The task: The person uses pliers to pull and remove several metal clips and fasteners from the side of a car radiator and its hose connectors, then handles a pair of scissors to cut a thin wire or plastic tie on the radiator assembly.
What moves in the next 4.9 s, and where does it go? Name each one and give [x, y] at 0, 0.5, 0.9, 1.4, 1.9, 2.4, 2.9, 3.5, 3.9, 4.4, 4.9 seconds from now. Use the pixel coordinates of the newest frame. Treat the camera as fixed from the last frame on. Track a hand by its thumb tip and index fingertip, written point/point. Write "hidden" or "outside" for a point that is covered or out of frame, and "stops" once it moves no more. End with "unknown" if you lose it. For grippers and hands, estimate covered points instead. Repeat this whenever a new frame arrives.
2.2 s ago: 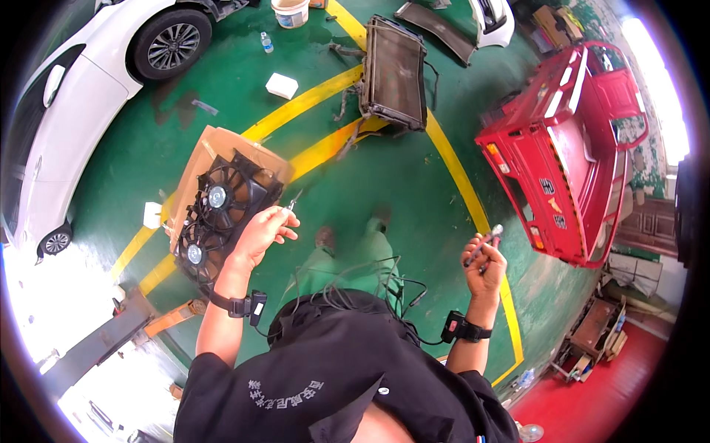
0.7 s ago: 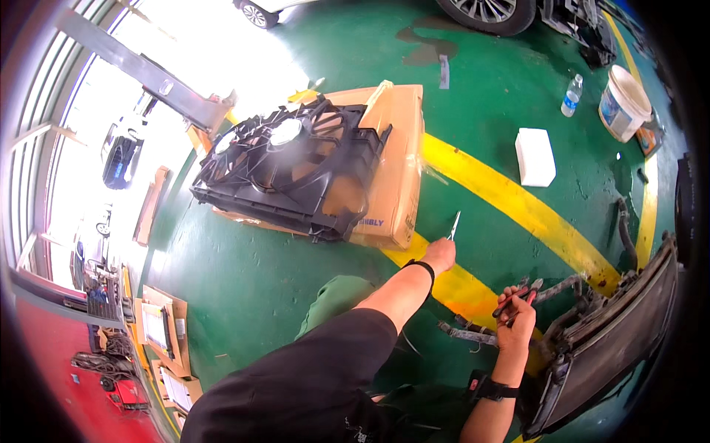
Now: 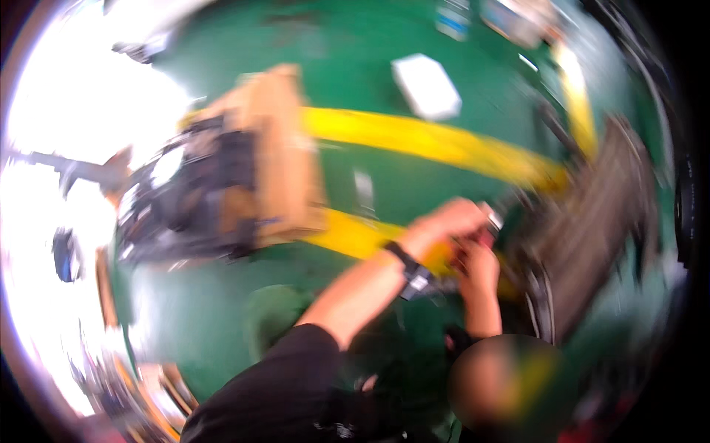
red-handled cutting pliers: [484, 229] [498, 286] [496, 288] [501, 291] [504, 290] [505, 295] [508, 296] [502, 290] [502, 289] [503, 296] [504, 299]
left hand: [487, 215]/[473, 225] [508, 280]/[500, 286] [503, 285]/[501, 287] [511, 285]/[509, 285] [517, 282]/[510, 287] [518, 283]/[509, 290] [520, 279]/[512, 289] [513, 275]/[510, 289] [511, 272]/[515, 285] [517, 282]/[517, 302] [521, 283]/[512, 299]
right hand: [461, 241]/[461, 243] [470, 298]/[474, 284] [481, 314]/[487, 280] [491, 320]/[492, 282] [501, 316]/[501, 277] [506, 308]/[501, 288] [511, 306]/[503, 289] [497, 292]/[486, 283] [491, 300]/[481, 284] [505, 296]/[497, 284] [480, 297]/[491, 296]

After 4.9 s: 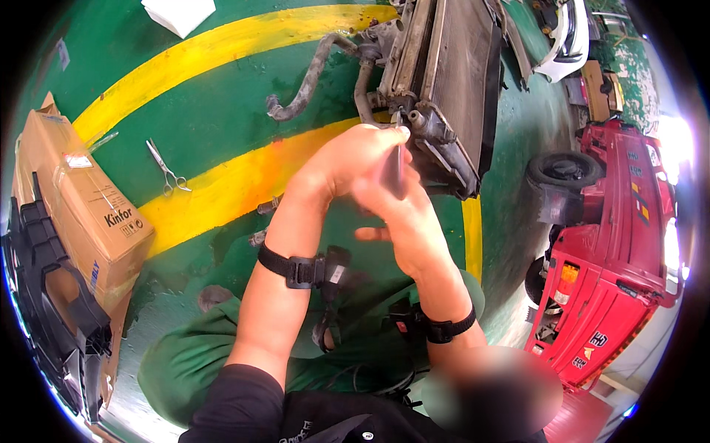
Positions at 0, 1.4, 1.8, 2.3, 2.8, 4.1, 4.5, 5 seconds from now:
red-handled cutting pliers: [395, 164] [405, 142] [396, 131] [384, 144] [380, 146] [359, 117] [358, 110] [360, 108]
left hand: [405, 132]/[405, 157] [417, 167]/[414, 171] [413, 150]/[398, 169] [390, 166]/[373, 180] [383, 163]/[371, 176] [361, 120]/[348, 89] [302, 127]/[349, 74] [317, 114]/[349, 78]
right hand: [360, 181]/[375, 170] [389, 206]/[395, 187] [387, 210]/[386, 184] [349, 212]/[343, 184] [345, 196]/[347, 178] [354, 129]/[344, 128] [346, 117]/[333, 117] [341, 112]/[332, 113]

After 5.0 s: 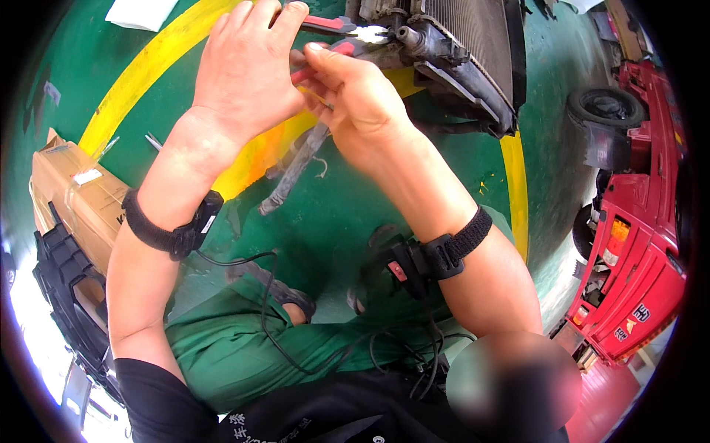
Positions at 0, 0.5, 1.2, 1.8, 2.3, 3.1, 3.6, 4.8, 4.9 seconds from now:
red-handled cutting pliers: [334, 39] [329, 44] [327, 55] [315, 61] [317, 66] [323, 59] [316, 72] [353, 78] [353, 77]
left hand: [284, 59]/[308, 9] [280, 61]/[303, 17] [283, 75]/[295, 27] [304, 91]/[304, 54] [302, 92]/[299, 50] [306, 82]/[285, 52] [316, 93]/[310, 80] [322, 91]/[319, 99] [324, 87]/[321, 98]
right hand: [312, 49]/[304, 53] [332, 10]/outside [344, 8]/[335, 20] [320, 26]/[319, 34] [320, 26]/[321, 35] [340, 10]/[320, 30] [319, 35]/[310, 49] [341, 101]/[330, 59] [341, 97]/[331, 56]

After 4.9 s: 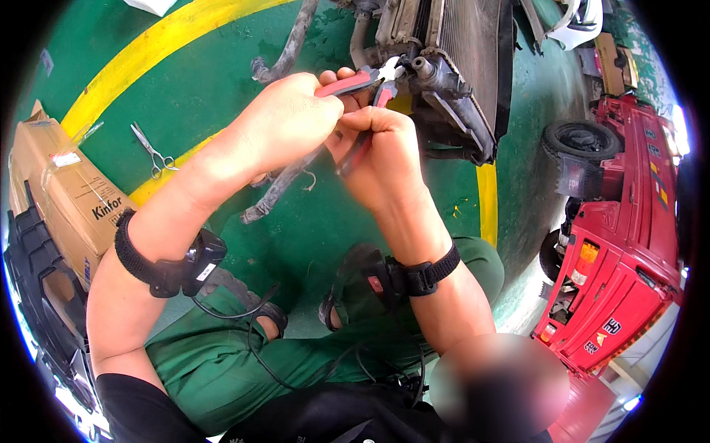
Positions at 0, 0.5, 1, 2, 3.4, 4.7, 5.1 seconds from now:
red-handled cutting pliers: [363, 97] [361, 97] [364, 89] [360, 92] [353, 85] [376, 96] [370, 101]
left hand: [336, 103]/[328, 113] [334, 85]/[325, 108] [351, 110]/[320, 93] [317, 153]/[317, 71] [321, 137]/[339, 121] [349, 86]/[330, 112] [362, 72]/[324, 108]
right hand: [351, 115]/[343, 73] [348, 118]/[338, 72] [357, 111]/[350, 70] [381, 68]/[360, 60] [317, 86]/[319, 99] [395, 66]/[369, 51] [387, 54]/[371, 57]

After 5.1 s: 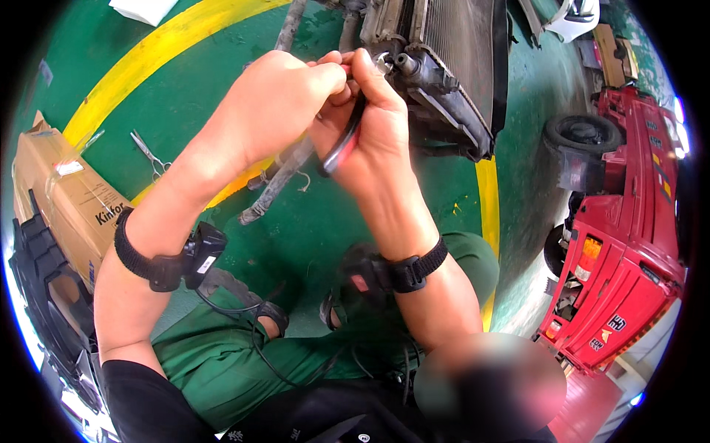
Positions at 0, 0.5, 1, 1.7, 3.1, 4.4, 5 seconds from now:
red-handled cutting pliers: [354, 102] [339, 91] [339, 92] [331, 98] [332, 97] [333, 83] [330, 62]
left hand: [343, 73]/[307, 111] [306, 157]/[283, 89] [310, 137]/[290, 93] [311, 138]/[300, 91] [290, 94]/[284, 114] [292, 121]/[277, 79] [281, 88]/[276, 51]
right hand: [370, 53]/[353, 58] [349, 55]/[332, 61] [325, 83]/[323, 64] [335, 56]/[317, 73] [319, 115]/[308, 75] [314, 91]/[327, 53] [298, 76]/[314, 39]

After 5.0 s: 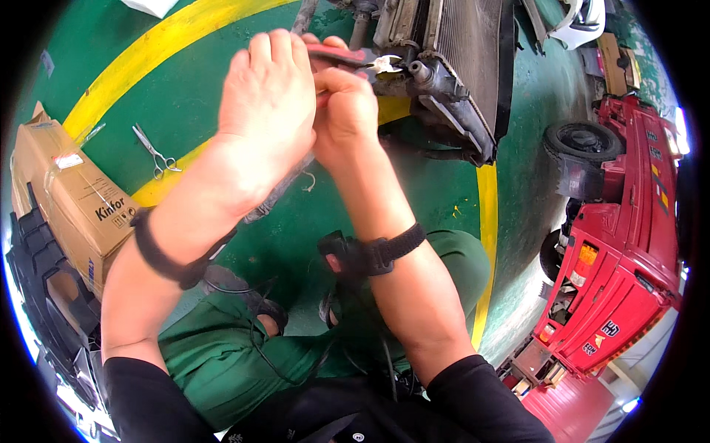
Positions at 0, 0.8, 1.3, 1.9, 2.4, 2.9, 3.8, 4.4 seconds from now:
red-handled cutting pliers: [344, 64] [344, 82] [348, 82] [331, 110] [468, 149] [430, 150] [372, 161] [379, 160]
left hand: [292, 88]/[290, 50] [312, 108]/[308, 67] [329, 119]/[321, 88] [335, 198]/[341, 186] [396, 76]/[393, 55] [394, 63]/[396, 55] [376, 52]/[364, 48] [386, 62]/[384, 60]
right hand: [312, 77]/[328, 40] [317, 92]/[330, 64] [331, 84]/[334, 70] [319, 132]/[323, 125] [474, 150]/[449, 105] [439, 173]/[400, 120] [376, 186]/[351, 151] [378, 186]/[356, 146]

